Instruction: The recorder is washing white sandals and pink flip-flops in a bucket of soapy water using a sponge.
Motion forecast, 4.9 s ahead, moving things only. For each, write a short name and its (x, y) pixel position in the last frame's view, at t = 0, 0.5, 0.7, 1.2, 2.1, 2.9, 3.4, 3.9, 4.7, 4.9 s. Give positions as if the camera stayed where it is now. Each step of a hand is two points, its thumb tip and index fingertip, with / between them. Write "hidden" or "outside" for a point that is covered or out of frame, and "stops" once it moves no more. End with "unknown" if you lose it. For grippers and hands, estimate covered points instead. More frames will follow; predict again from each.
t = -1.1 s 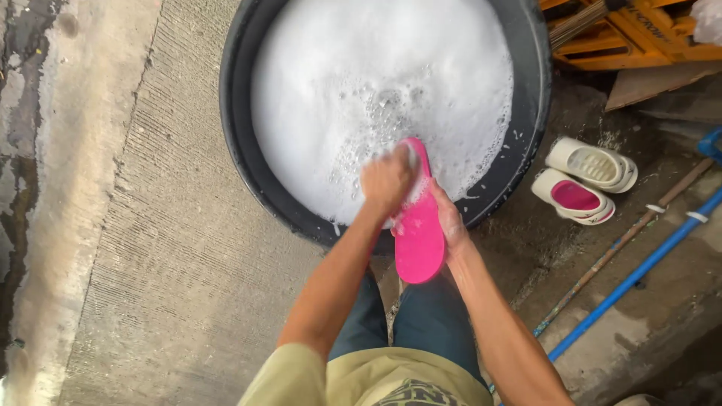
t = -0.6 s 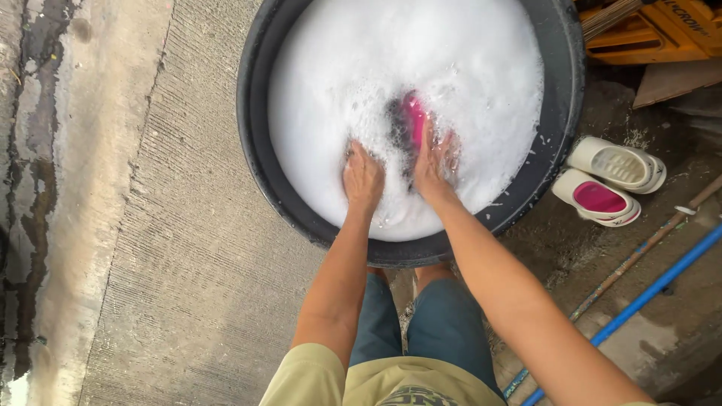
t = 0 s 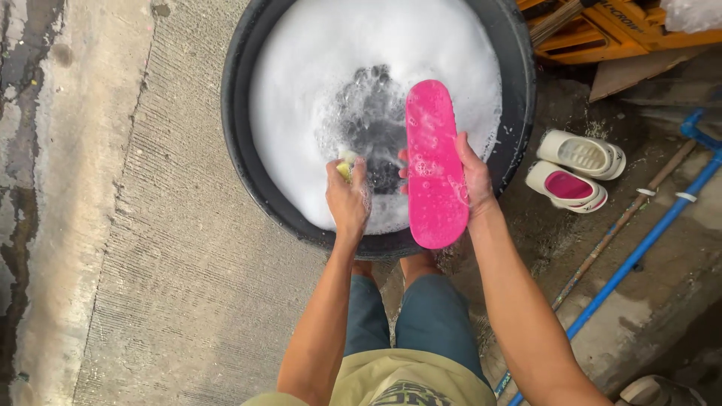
pink insole: (435, 165) (435, 182) (439, 190) (426, 175) (443, 151) (424, 180) (400, 163) (478, 117) (573, 111) (587, 119)
yellow sponge: (346, 167) (421, 136) (427, 150) (429, 157) (431, 171) (400, 156) hidden hidden (352, 172) (352, 172)
left hand: (358, 159)/(347, 162) (417, 174)/(424, 139) (419, 178)/(420, 144) (435, 187)/(432, 172) (440, 180)/(427, 181) (408, 163)/(398, 165) (356, 158)/(347, 140) (394, 159)/(388, 135) (481, 158)/(478, 143) (492, 167)/(488, 153)
right hand: (465, 131)/(414, 134) (461, 151)/(419, 146) (459, 156)/(418, 158) (453, 148)/(416, 151) (465, 139)/(451, 123) (434, 167)/(416, 158) (413, 149)/(414, 150) (479, 139)/(485, 112) (562, 138)/(560, 114) (556, 153)/(568, 126)

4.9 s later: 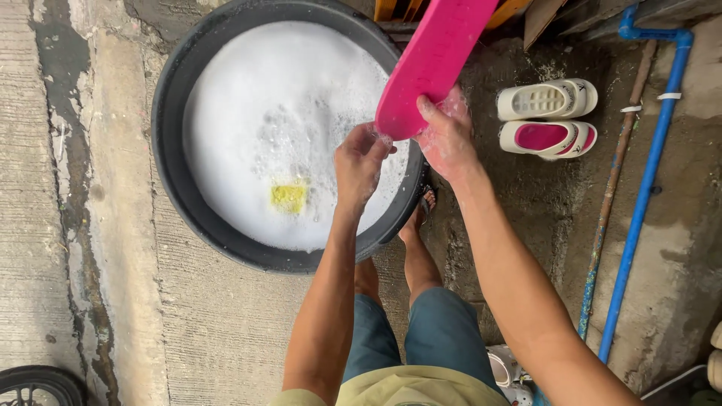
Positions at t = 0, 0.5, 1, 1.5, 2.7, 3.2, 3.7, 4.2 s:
pink insole: (433, 56) (466, 59) (486, 63) (486, 102) (503, 118) (498, 121) (506, 138) (514, 133)
white slide sandal: (547, 100) (547, 100) (547, 100) (547, 100) (521, 121) (520, 123) (515, 132) (515, 131)
left hand: (386, 137)/(383, 126) (413, 144)/(410, 135) (428, 129)/(423, 120) (505, 56)/(494, 13) (452, 127)/(460, 127) (458, 127)/(462, 119) (473, 144)/(469, 136) (477, 139)/(469, 132)
right hand: (422, 99)/(426, 70) (451, 108)/(457, 82) (471, 113)/(475, 91) (472, 150)/(470, 133) (510, 137)/(526, 137) (512, 136)/(525, 136) (507, 136)/(520, 146) (521, 142)/(526, 146)

